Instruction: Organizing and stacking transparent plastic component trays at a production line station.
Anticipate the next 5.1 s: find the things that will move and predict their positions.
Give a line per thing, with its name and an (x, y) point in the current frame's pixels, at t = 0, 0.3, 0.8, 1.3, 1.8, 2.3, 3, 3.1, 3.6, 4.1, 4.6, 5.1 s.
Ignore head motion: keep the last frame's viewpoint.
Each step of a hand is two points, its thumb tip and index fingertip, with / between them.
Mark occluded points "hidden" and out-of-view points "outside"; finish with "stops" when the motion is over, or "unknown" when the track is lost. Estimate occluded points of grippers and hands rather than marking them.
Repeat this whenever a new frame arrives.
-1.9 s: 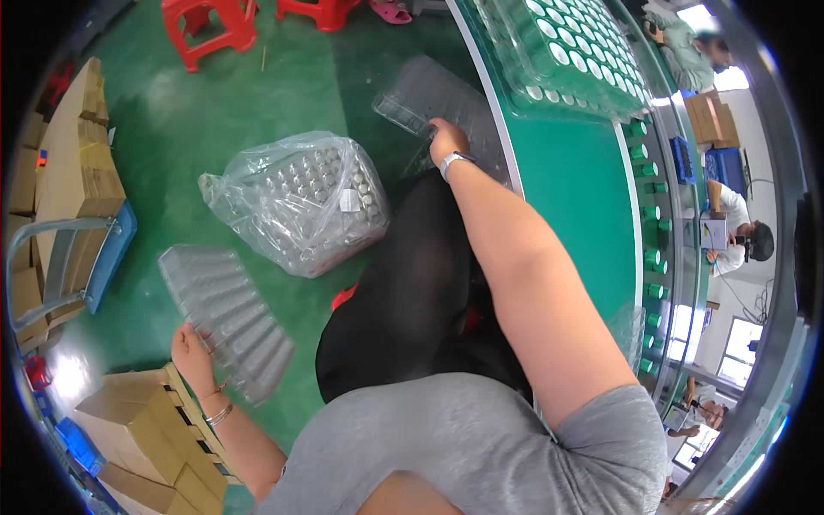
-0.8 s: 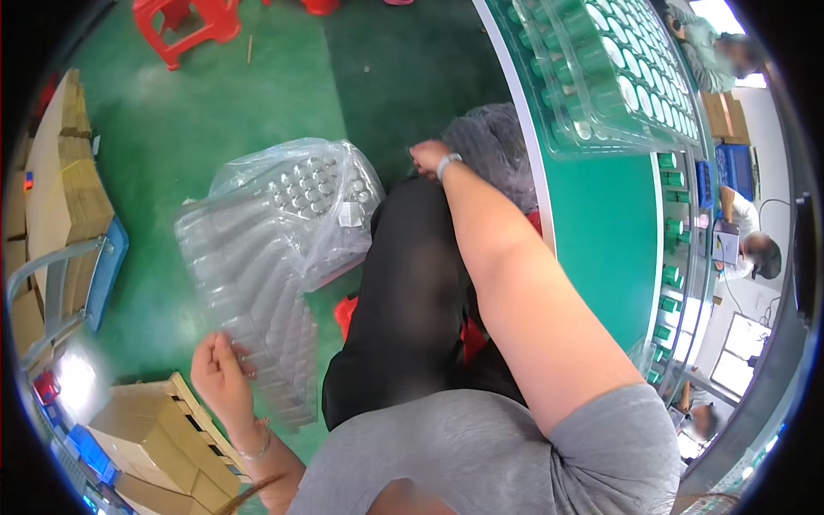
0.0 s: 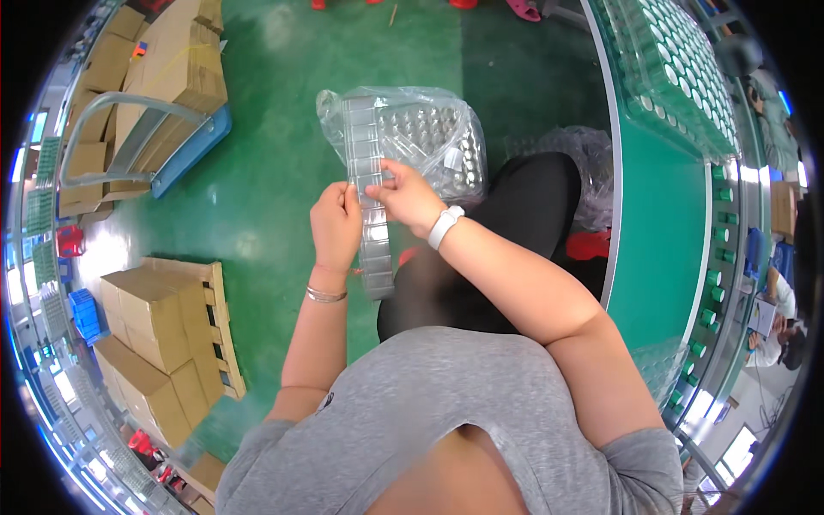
clear plastic tray: hidden hidden (391, 191) (501, 25) (564, 168) (567, 163) (582, 171) stops
clear plastic tray: hidden hidden hidden hidden hidden hidden hidden hidden hidden hidden (402, 182) (406, 155)
clear plastic tray: (368, 193) (373, 196) (347, 190) (245, 200) (348, 151) (402, 133) (371, 166) (366, 177) (374, 190) (382, 192) (360, 185) (341, 164)
left hand: (351, 187)/(352, 191) (353, 178)/(355, 185) (310, 167)/(313, 175) (219, 200)/(223, 204) (286, 164)/(296, 169) (351, 142)/(358, 148) (338, 150)/(347, 152) (337, 160)/(346, 162) (352, 175)/(356, 179) (360, 169)/(364, 174) (338, 156)/(344, 163) (304, 134)/(309, 140)
right hand: (368, 190)/(367, 168) (371, 184)/(375, 164) (393, 160)/(397, 145) (511, 68)/(508, 51) (557, 182)/(560, 174) (523, 163)/(526, 159) (366, 159)/(371, 131) (362, 170)/(367, 142) (369, 179)/(376, 159) (377, 170)/(380, 157) (392, 157)/(396, 145) (403, 126)/(405, 115)

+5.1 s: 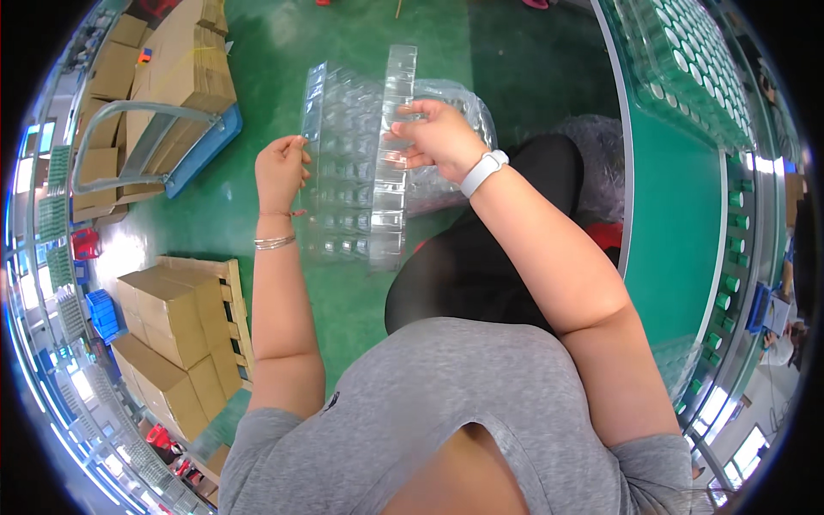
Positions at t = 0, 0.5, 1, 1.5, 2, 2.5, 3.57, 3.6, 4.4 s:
clear plastic tray: (395, 157) (504, 73) (574, 86) (569, 142) (570, 161) (570, 161) hidden hidden hidden
clear plastic tray: (340, 165) (266, 161) (352, 110) (365, 107) (378, 114) (352, 20) (571, 158) (567, 155) (568, 166)
left hand: (300, 137)/(306, 142) (238, 162)/(242, 162) (286, 132)/(297, 131) (315, 126)/(326, 125) (339, 115)/(346, 114) (314, 133)/(309, 122) (394, 187)/(387, 188) (389, 192)/(382, 191) (374, 175)/(364, 171)
right hand: (395, 125)/(400, 113) (499, 73)/(503, 57) (568, 126)/(566, 113) (541, 152)/(541, 144) (393, 103)/(394, 87) (382, 108)/(372, 71) (543, 184)/(553, 168) (540, 186)/(548, 172) (526, 217)/(526, 215)

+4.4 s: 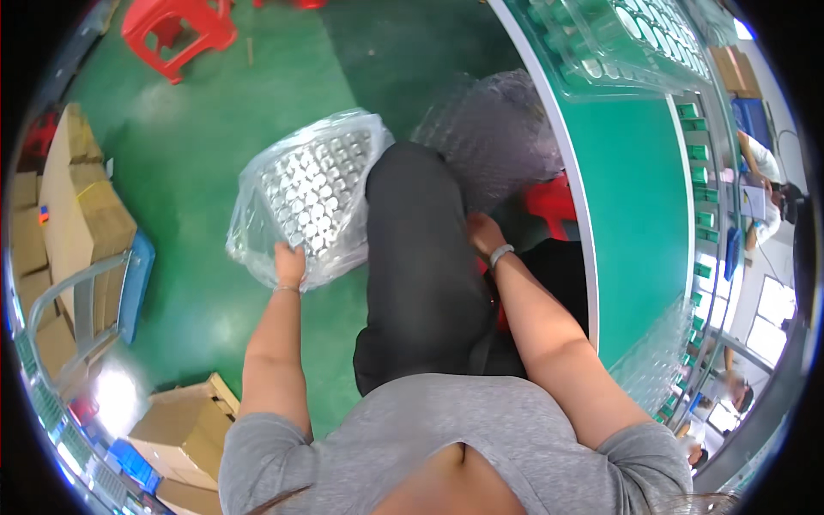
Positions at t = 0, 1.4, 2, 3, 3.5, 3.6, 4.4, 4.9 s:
stack of nested clear plastic trays: (313, 196) (291, 281) (300, 282) (307, 278) (312, 287) (312, 288) (315, 277) (319, 281)
left hand: (298, 248)/(287, 247) (282, 310)/(270, 296) (275, 297)/(281, 290) (287, 285)/(285, 286) (269, 292)/(291, 299) (267, 292)/(290, 301) (267, 276)/(279, 286) (275, 285)/(283, 291)
right hand: (466, 222)/(466, 218) (290, 292)/(285, 271) (293, 288)/(289, 245) (297, 280)/(296, 249) (293, 294)/(289, 273) (292, 295)/(290, 273) (290, 281)/(293, 259) (305, 293)/(306, 258)

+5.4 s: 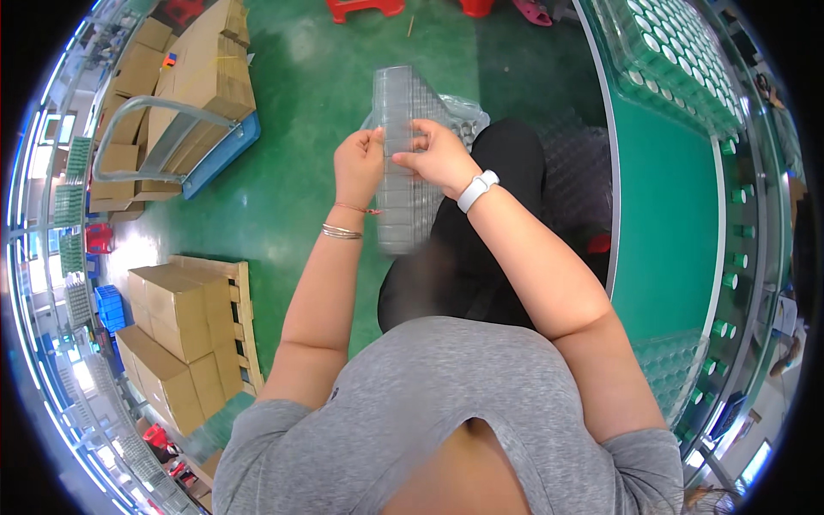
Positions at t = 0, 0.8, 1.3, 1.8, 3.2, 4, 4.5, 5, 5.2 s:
stack of nested clear plastic trays: (403, 161) (376, 144) (376, 145) (382, 156) (370, 155) (377, 151) (376, 151) (375, 150) (379, 157)
left hand: (380, 128)/(382, 143) (355, 114)/(356, 129) (362, 149)/(351, 145) (386, 175)/(378, 163) (350, 151)/(346, 149) (358, 156)/(355, 149) (364, 150)/(356, 141) (355, 142)/(360, 154) (355, 145)/(362, 153)
right hand: (396, 158)/(406, 126) (395, 182)/(401, 144) (387, 180)/(390, 146) (392, 173)/(395, 147) (376, 194)/(387, 193) (387, 181)/(386, 187) (401, 163)/(400, 170) (400, 193)/(405, 200) (404, 201)/(411, 207)

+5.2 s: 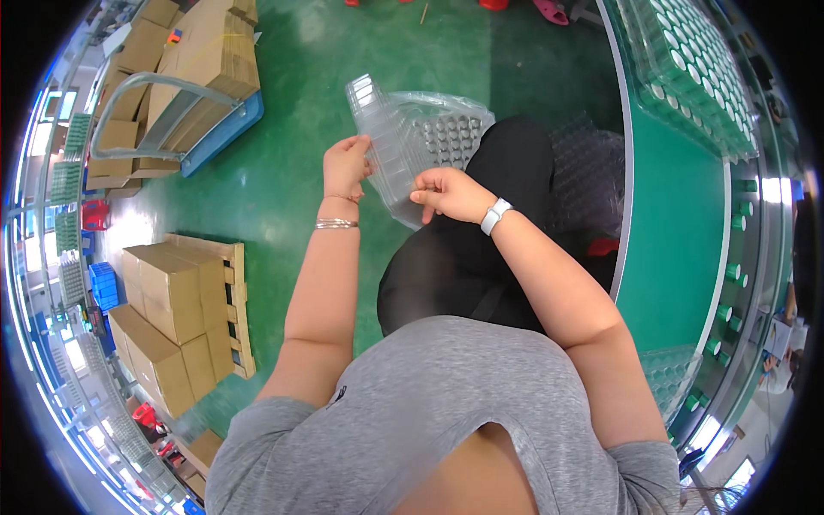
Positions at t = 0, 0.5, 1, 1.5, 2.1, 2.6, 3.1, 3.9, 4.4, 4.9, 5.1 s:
stack of nested clear plastic trays: (389, 148) (409, 152) (408, 154) (419, 156) (419, 156) (424, 168) (417, 152) (404, 161) (407, 193) stops
left hand: (364, 133)/(371, 141) (393, 140)/(393, 148) (393, 134)/(393, 150) (396, 134)/(395, 157) (393, 135)/(392, 158) (407, 160)/(402, 161) (391, 167)/(384, 145) (385, 136)/(390, 124) (386, 130)/(390, 119) (397, 120)/(390, 123) (400, 123)/(386, 135)
right hand: (412, 195)/(418, 202) (415, 138)/(422, 125) (403, 142)/(404, 152) (414, 145)/(416, 160) (415, 147)/(411, 162) (459, 112)/(462, 118) (418, 144)/(418, 159) (400, 121)/(403, 149) (409, 126)/(414, 161) (420, 119)/(420, 148) (413, 121)/(421, 151)

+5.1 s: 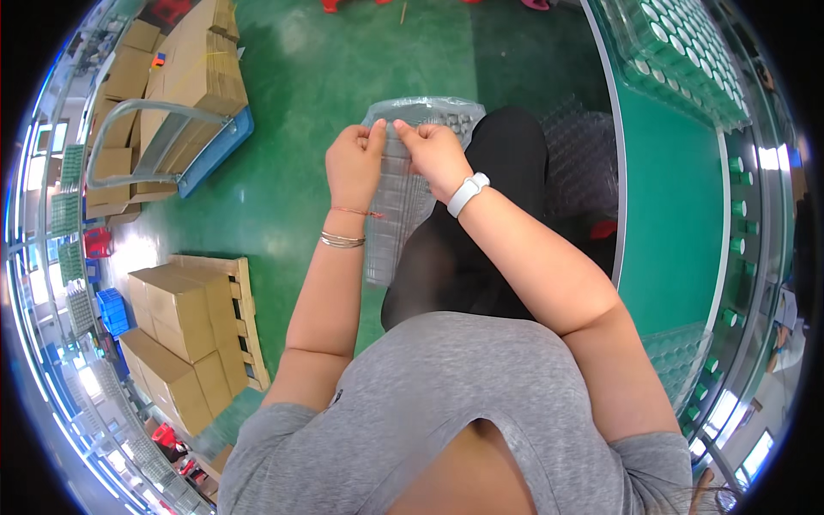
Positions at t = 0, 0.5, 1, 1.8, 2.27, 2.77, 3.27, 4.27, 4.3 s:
stack of nested clear plastic trays: (397, 197) (401, 197) (385, 191) (366, 162) (378, 163) (386, 164) (400, 157) (410, 156) (408, 154)
left hand: (383, 125)/(372, 139) (382, 145)/(379, 167) (368, 125)/(370, 144) (316, 97)/(319, 123) (319, 104)/(327, 126) (370, 151)/(361, 154) (377, 139)/(373, 142) (386, 131)/(385, 136) (384, 129)/(382, 135)
right hand: (396, 121)/(408, 151) (394, 120)/(411, 149) (394, 115)/(402, 141) (364, 186)/(373, 158) (376, 178)/(377, 157) (393, 169)/(394, 153) (396, 154)/(398, 161) (408, 161)/(416, 148) (406, 166)/(418, 143)

